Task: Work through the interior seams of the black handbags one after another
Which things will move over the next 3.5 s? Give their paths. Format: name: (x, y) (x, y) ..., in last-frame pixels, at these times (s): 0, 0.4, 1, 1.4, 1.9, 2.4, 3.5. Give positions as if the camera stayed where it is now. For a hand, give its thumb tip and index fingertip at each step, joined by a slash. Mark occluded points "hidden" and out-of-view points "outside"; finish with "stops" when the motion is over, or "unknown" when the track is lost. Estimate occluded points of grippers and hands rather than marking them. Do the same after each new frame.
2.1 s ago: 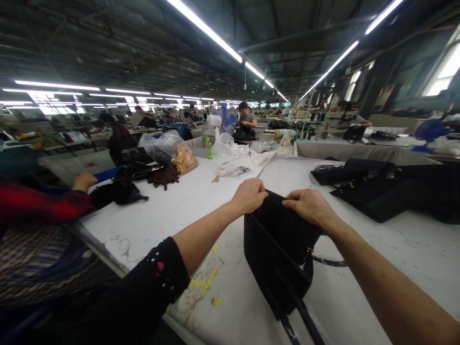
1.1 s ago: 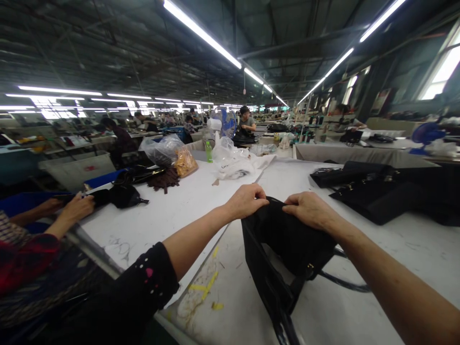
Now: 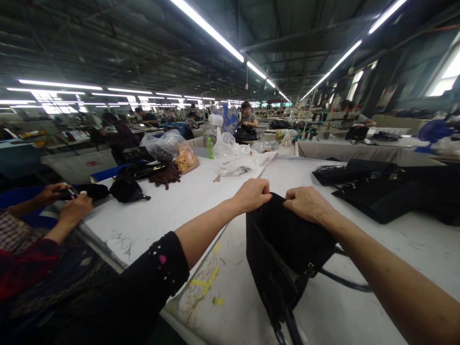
black handbag: (287, 247) (290, 246) (296, 246) (293, 247) (298, 249) (296, 251) (298, 253)
left hand: (269, 195)/(267, 197) (269, 209)/(268, 192) (265, 210)/(273, 205) (264, 209)/(272, 204) (282, 202)/(277, 201) (286, 201)/(279, 203) (281, 204)/(278, 203)
right hand: (289, 202)/(289, 208) (281, 198)/(279, 201) (296, 203)/(292, 201) (289, 200)/(286, 199) (288, 200)/(288, 201) (291, 201)/(289, 202) (287, 200)/(282, 202)

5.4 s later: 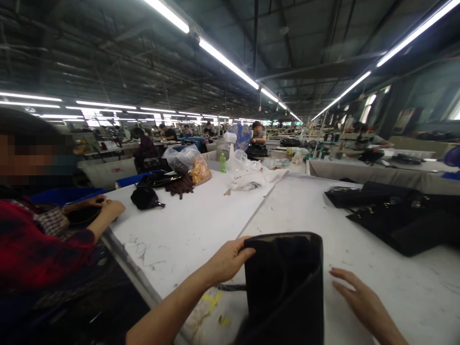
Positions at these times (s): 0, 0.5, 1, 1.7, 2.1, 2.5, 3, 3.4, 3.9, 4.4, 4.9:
black handbag: (285, 287) (288, 296) (292, 301) (294, 301) (290, 296) (292, 293) (297, 292) (298, 294) stops
left hand: (254, 251)/(265, 246) (260, 252)/(264, 243) (262, 256)/(267, 248) (263, 257)/(268, 250) (261, 253)/(265, 246) (260, 252)/(265, 248) (266, 250)/(268, 251) (270, 248)/(269, 249) (277, 247)/(274, 252) (292, 245)/(290, 249) (292, 247)/(297, 248)
right hand: (333, 278)/(329, 270) (305, 234)/(302, 233) (299, 237)/(297, 237) (294, 240)/(295, 246) (306, 244)/(310, 253) (303, 236)/(301, 241) (304, 237)/(302, 241) (307, 239)/(304, 241) (308, 240)/(305, 243) (315, 244)/(317, 242) (322, 236)/(319, 241)

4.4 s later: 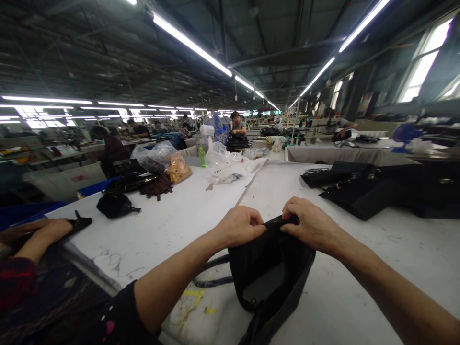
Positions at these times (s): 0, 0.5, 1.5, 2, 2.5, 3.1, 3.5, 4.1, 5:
black handbag: (272, 276) (271, 274) (257, 261) (282, 260) (293, 258) (294, 252) stops
left hand: (264, 229)/(263, 233) (264, 231)/(269, 231) (244, 221)/(245, 222) (238, 221)/(238, 221) (277, 231)/(287, 219) (280, 208)/(275, 209) (281, 204)/(275, 206) stops
right hand: (285, 225)/(287, 223) (291, 216)/(289, 221) (289, 255)/(291, 220) (323, 265)/(325, 233) (328, 242)/(324, 234) (320, 226)/(319, 218) (316, 224)/(316, 217) (299, 212)/(303, 216) (296, 214)/(300, 216)

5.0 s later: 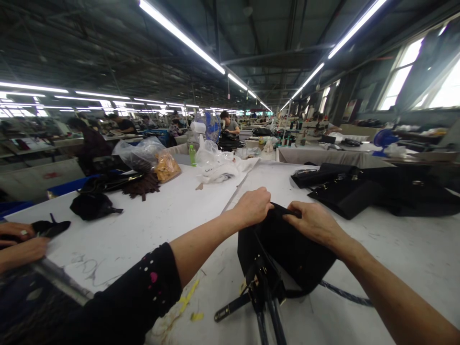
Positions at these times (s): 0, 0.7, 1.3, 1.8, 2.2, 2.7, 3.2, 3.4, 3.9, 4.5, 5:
black handbag: (283, 252) (283, 251) (284, 251) (289, 254) (286, 258) (289, 259) (290, 259) (291, 259) (280, 257) stops
left hand: (273, 206)/(266, 206) (275, 216)/(270, 215) (274, 208)/(268, 209) (266, 223)/(265, 199) (259, 220)/(261, 210) (264, 213)/(264, 213) (262, 211)/(262, 212) (262, 210)/(261, 211) (247, 215)/(251, 207) (245, 211)/(248, 205) (248, 210)/(245, 208)
right hand: (286, 215)/(290, 217) (288, 215)/(291, 218) (287, 213)/(290, 218) (281, 217)/(286, 221) (285, 217)/(296, 225) (285, 218)/(295, 226) (285, 218)/(282, 218) (273, 213)/(268, 206) (269, 209)/(265, 210) stops

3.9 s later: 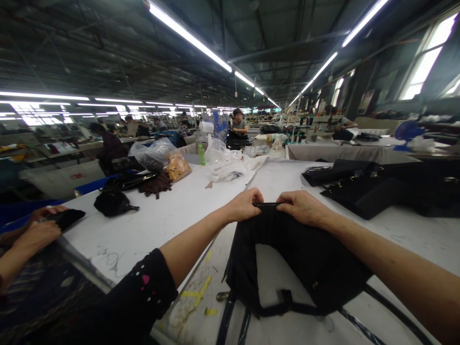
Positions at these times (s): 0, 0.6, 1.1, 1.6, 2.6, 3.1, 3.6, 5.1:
black handbag: (293, 256) (295, 257) (295, 256) (295, 257) (293, 259) (292, 264) (282, 260) (287, 256)
left hand: (258, 212)/(261, 204) (256, 209)/(258, 203) (259, 208)/(255, 205) (258, 206)/(253, 208) (256, 206)/(251, 207) (249, 222)/(253, 210) (249, 221)/(263, 212) (260, 206)/(259, 206)
right hand: (280, 207)/(276, 208) (280, 206)/(277, 208) (279, 206)/(277, 208) (279, 205)/(278, 208) (268, 207)/(270, 212) (269, 207)/(276, 213) (273, 209)/(272, 210) (276, 209)/(278, 211)

